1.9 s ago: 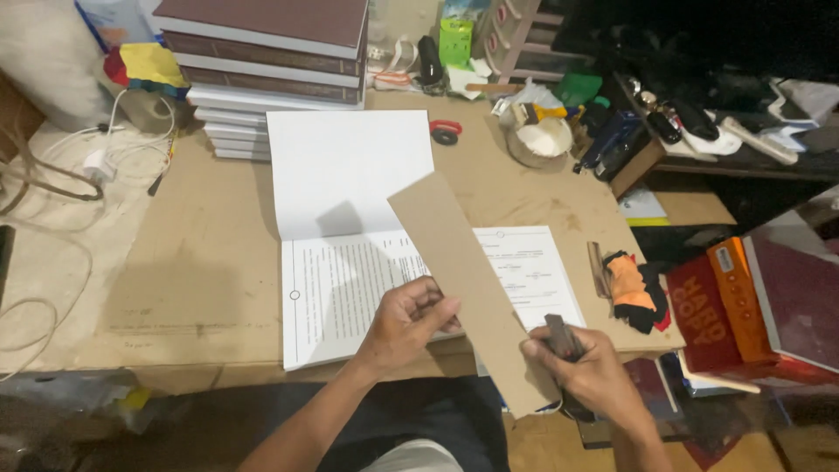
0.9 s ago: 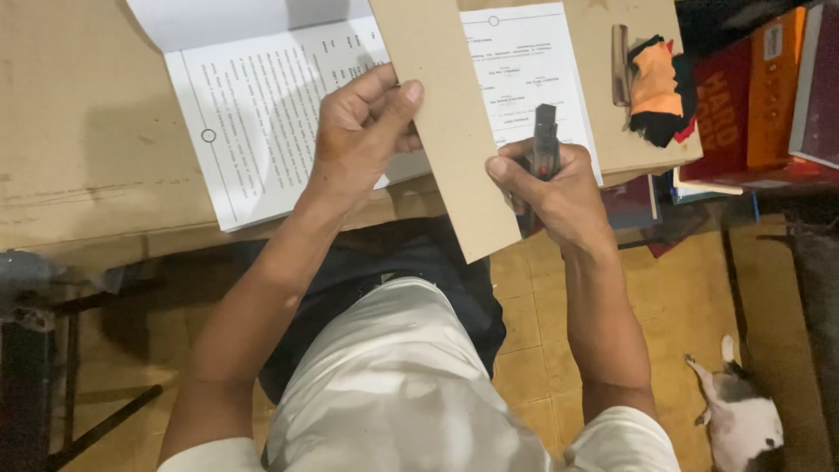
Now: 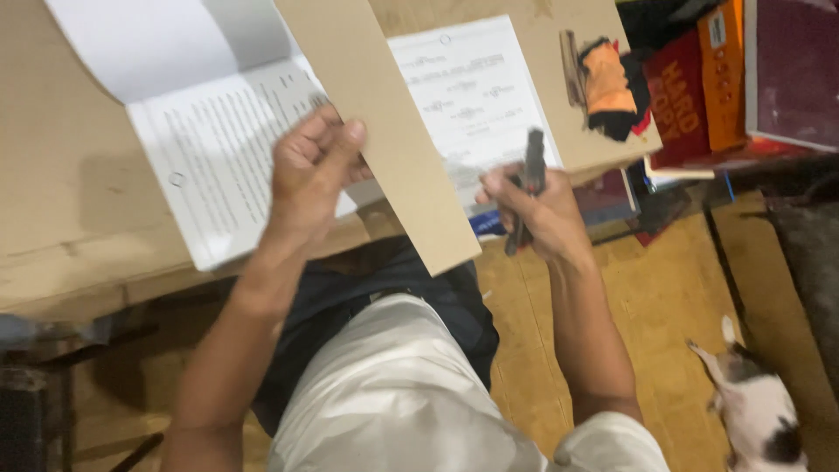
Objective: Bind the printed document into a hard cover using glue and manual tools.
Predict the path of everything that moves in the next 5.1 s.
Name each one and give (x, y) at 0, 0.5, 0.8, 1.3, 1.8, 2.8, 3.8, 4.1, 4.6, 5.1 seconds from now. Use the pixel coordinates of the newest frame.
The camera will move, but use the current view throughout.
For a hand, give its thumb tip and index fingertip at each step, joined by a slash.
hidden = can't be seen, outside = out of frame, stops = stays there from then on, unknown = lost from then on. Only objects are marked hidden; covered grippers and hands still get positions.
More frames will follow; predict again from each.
brown cardboard strip: (374, 111) (393, 161) (407, 170) (411, 174) (406, 175) (419, 202) (507, 212) (541, 219) (605, 182) (712, 170)
black and red utility knife: (528, 181) (502, 260) (497, 267) (493, 271) (487, 268) (593, 220) (626, 283) (641, 292) (666, 297) (678, 307)
left hand: (361, 121)/(366, 110) (372, 175)/(387, 160) (379, 188)/(397, 162) (379, 193)/(395, 165) (376, 190)/(392, 160) (293, 233)/(280, 195) (395, 158)/(400, 120) (456, 157)/(459, 132) (496, 168)/(493, 113) (474, 186)/(492, 172)
right hand: (489, 181)/(490, 188) (461, 265)/(463, 260) (460, 271)/(460, 268) (455, 277)/(456, 271) (458, 273)/(455, 260) (571, 185)/(587, 195) (616, 260)/(614, 272) (633, 270)/(622, 280) (660, 278)/(665, 281) (680, 283)/(688, 283)

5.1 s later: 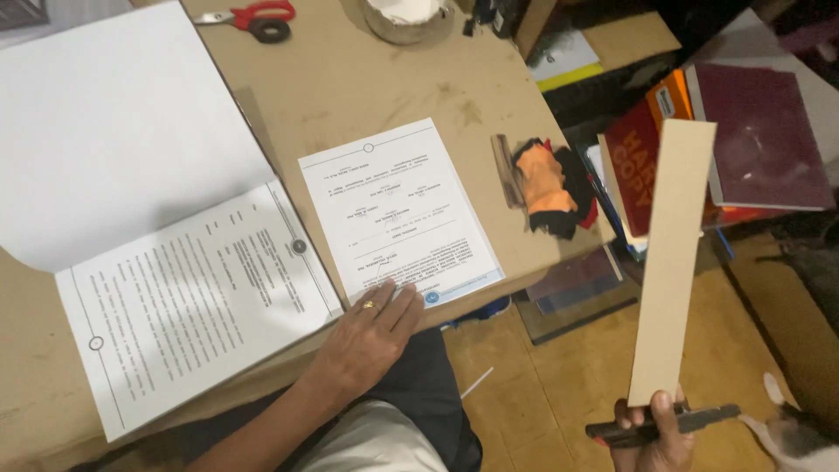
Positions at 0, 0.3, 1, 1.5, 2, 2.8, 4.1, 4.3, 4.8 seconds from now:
brown cardboard strip: (671, 262) (587, 248) (420, 195) (431, 185) (436, 183) (436, 193) (437, 196) (435, 189) (434, 182)
black and red utility knife: (662, 425) (621, 399) (503, 315) (485, 321) (488, 319) (488, 317) (486, 327) (486, 321) (480, 317)
left hand: (403, 314)/(420, 299) (396, 295)/(406, 278) (405, 200)/(399, 169) (413, 210)/(407, 158) (421, 204)/(410, 161) (414, 213)/(400, 154) (415, 212)/(404, 157) (413, 215)/(405, 151) (418, 219)/(403, 154)
right hand: (661, 394)/(668, 395) (611, 374)/(618, 367) (466, 299)/(487, 291) (454, 299)/(484, 280) (457, 298)/(487, 278) (456, 296)/(483, 279) (448, 310)/(479, 290) (455, 300)/(483, 284) (455, 301)/(482, 282)

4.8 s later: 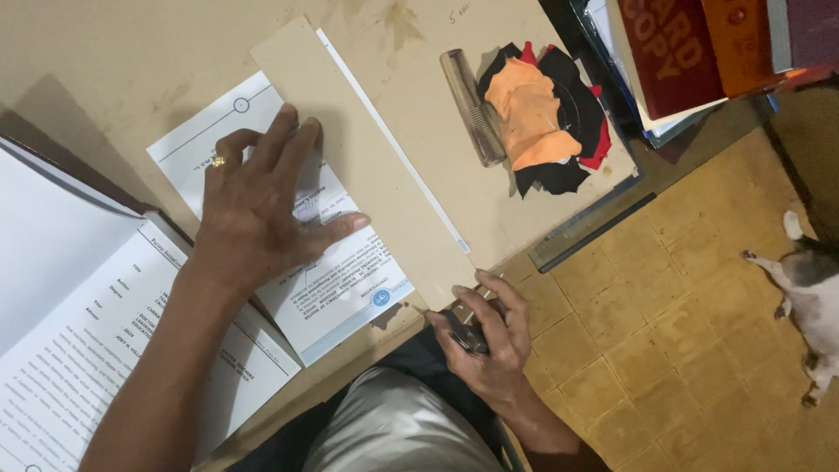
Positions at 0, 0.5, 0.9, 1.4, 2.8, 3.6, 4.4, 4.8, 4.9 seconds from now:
brown cardboard strip: (367, 161) (367, 163) (364, 162) (350, 187) (312, 218) (320, 220) (328, 196) (350, 193) (353, 192)
black and red utility knife: (465, 332) (467, 333) (467, 334) (699, 308) (265, 96) (258, 97) (402, 246) (465, 297) (472, 306)
left hand: (358, 223)/(311, 126) (366, 224)/(310, 124) (381, 221)/(313, 121) (386, 222)/(311, 98) (387, 243)/(320, 93) (387, 239)/(322, 90) (391, 236)/(326, 86) (402, 239)/(329, 76) (402, 239)/(328, 80)
right hand: (432, 311)/(460, 289) (431, 308)/(460, 288) (429, 308)/(458, 289) (717, 255)/(702, 226) (351, 96)/(331, 41) (337, 98)/(332, 55) (452, 260)/(447, 209) (509, 318)/(492, 258) (516, 329)/(499, 269)

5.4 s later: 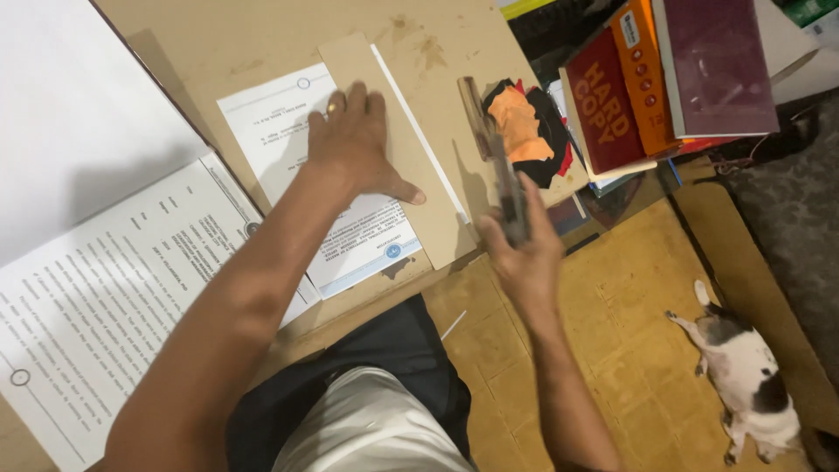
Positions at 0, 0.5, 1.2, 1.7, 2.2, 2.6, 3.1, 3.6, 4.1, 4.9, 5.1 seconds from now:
brown cardboard strip: (402, 152) (396, 161) (352, 182) (352, 182) (352, 182) (352, 182) (352, 182) (237, 53) (230, 48) stops
black and red utility knife: (509, 197) (565, 226) (539, 323) (470, 275) (273, 43) outside (253, 11) stops
orange, black and red cloth: (528, 131) (528, 131) (528, 131) (528, 131) (528, 131) (528, 131) (528, 131) (528, 131) (517, 120) outside outside
brown comb: (473, 115) (473, 115) (473, 115) (473, 115) (473, 115) (473, 115) (473, 115) (473, 115) (473, 115) (459, 146) (473, 123)
thin white paper offcut: (421, 134) (523, 169) hidden hidden hidden hidden hidden hidden hidden hidden hidden
left hand: (420, 205)/(376, 102) (415, 206)/(374, 115) (328, 382)/(330, 380) (297, 361)/(292, 338) (253, 422)/(241, 392) (290, 437)/(295, 397) (336, 325)/(367, 260) (330, 306)/(364, 260) (345, 297)/(383, 242) outside outside
right hand: (481, 224)/(520, 173) (534, 249)/(576, 201) (534, 359)/(540, 299) (476, 304)/(459, 269) (253, 62)/(269, 63) (268, 57)/(283, 15) (428, 247)/(461, 189) (337, 47)/(370, 6) (517, 152)/(528, 143) (459, 181)/(462, 178) (483, 155)/(498, 131)

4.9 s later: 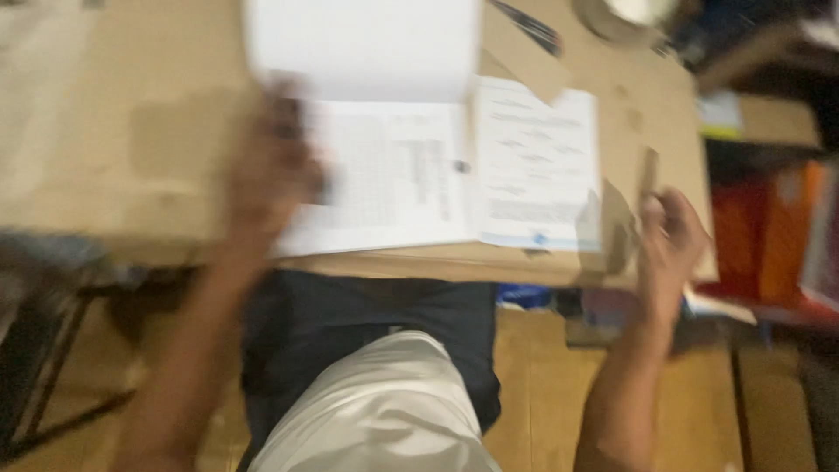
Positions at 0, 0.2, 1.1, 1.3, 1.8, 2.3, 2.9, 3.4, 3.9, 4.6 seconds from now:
loose printed certificate sheet: (537, 167) (537, 167) (537, 167) (540, 171) (737, 265) (625, 192) (657, 192) (660, 197) (658, 192) (652, 188)
orange, black and red cloth: (288, 138) (182, 128) (244, 87) (244, 87) hidden hidden hidden hidden hidden hidden
brown comb: (649, 181) (649, 179) (637, 164) (577, 72) (517, 90) stops
left hand: (261, 147)/(279, 106) (201, 111)/(185, 134) (513, 228)/(524, 225) (523, 234)/(526, 244) (664, 215)/(715, 172) (611, 115)/(605, 102) (659, 113)/(651, 103) (662, 113)/(657, 110) (657, 113)/(652, 110) (651, 111)/(647, 107)
right hand: (651, 200)/(649, 200) (653, 202)/(672, 191) (644, 185)/(665, 162) (596, 103)/(620, 73) (812, 241)/(714, 199) (741, 287)/(752, 277) (726, 253)/(755, 250) (729, 254)/(750, 253) (727, 253)/(755, 248) (730, 249)/(754, 244)

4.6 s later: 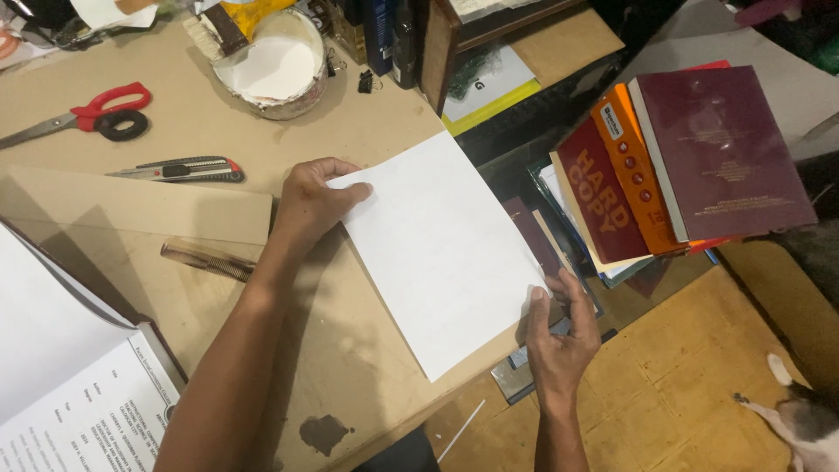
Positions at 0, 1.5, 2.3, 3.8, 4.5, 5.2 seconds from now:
right hand: (537, 292)/(559, 271) (550, 303)/(577, 281) (553, 299)/(570, 276) (551, 290)/(567, 272) (587, 308)/(589, 289) (556, 307)/(581, 284)

